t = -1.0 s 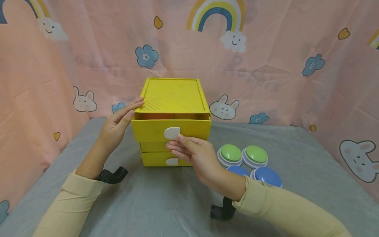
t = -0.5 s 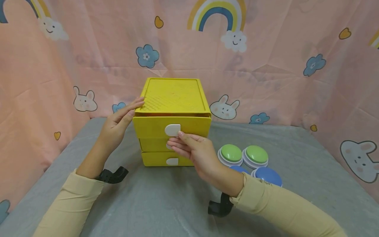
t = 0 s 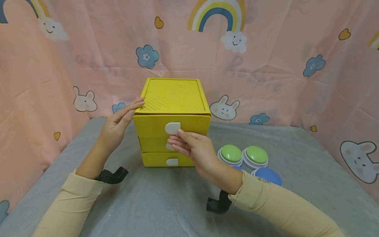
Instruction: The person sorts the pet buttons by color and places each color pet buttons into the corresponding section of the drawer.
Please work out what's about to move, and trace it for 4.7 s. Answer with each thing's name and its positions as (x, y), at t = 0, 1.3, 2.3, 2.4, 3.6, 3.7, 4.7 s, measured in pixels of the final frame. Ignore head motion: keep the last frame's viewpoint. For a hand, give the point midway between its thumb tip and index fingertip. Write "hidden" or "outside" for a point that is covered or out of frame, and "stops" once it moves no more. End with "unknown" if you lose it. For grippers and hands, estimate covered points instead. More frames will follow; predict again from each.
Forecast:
yellow drawer with white handle: (164, 144) (164, 144) (164, 144) (171, 143) (171, 150) (172, 152) (171, 166)
right hand: (181, 132) (182, 131) (183, 148) (182, 147) (180, 155) (180, 158) (179, 187)

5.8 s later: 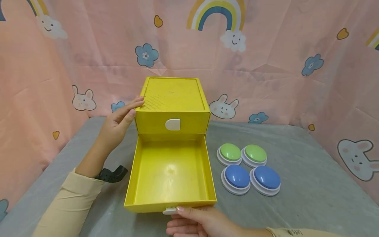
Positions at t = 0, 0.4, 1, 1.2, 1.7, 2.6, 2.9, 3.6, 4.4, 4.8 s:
green pet button: (229, 154) (229, 154) (229, 154) (229, 154) (229, 154) (229, 154) (229, 153) (230, 150) (227, 143) (224, 146)
right hand: (180, 211) (180, 213) (187, 227) (205, 208) (234, 144) (236, 149) (235, 150) (235, 148) (233, 138) (229, 140)

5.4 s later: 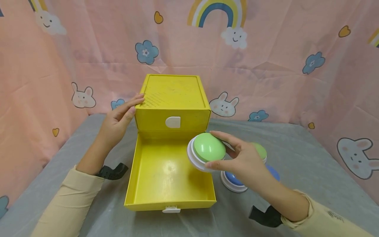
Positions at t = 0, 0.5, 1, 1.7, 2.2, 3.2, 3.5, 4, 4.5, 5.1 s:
green pet button: (207, 151) (183, 160) (162, 170) (155, 178) (152, 181) stops
right hand: (213, 145) (189, 155) (168, 165) (160, 173) (156, 176) (187, 159) (209, 149) (234, 142) (254, 137) (263, 141)

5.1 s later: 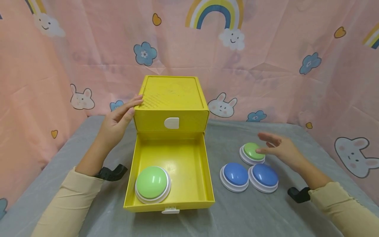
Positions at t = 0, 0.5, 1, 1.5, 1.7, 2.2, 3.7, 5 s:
green pet button: (252, 153) (252, 153) (253, 153) (252, 149) (249, 146) (238, 142) (199, 151) (179, 160)
right hand: (261, 141) (262, 146) (258, 149) (257, 146) (254, 142) (244, 138) (208, 146) (186, 156)

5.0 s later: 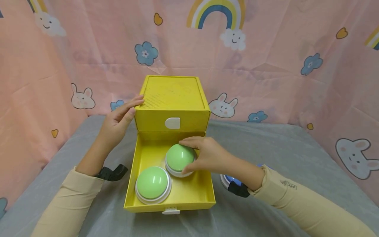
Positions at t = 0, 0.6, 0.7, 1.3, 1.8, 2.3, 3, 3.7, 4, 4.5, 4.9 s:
right hand: (186, 156) (187, 159) (188, 159) (186, 185) (188, 224) (185, 227) (183, 216) (181, 209) (180, 207) (180, 196) (179, 189)

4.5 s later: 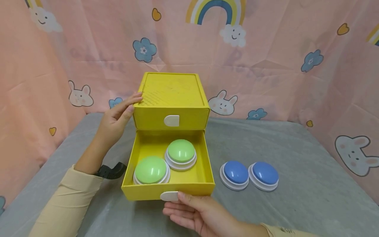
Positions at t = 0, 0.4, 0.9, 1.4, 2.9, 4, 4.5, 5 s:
yellow drawer with white handle: (170, 170) (170, 167) (170, 163) (170, 159) (170, 143) (171, 139) stops
right hand: (179, 194) (178, 188) (178, 179) (178, 172) (180, 145) (181, 143) (182, 156) (181, 157)

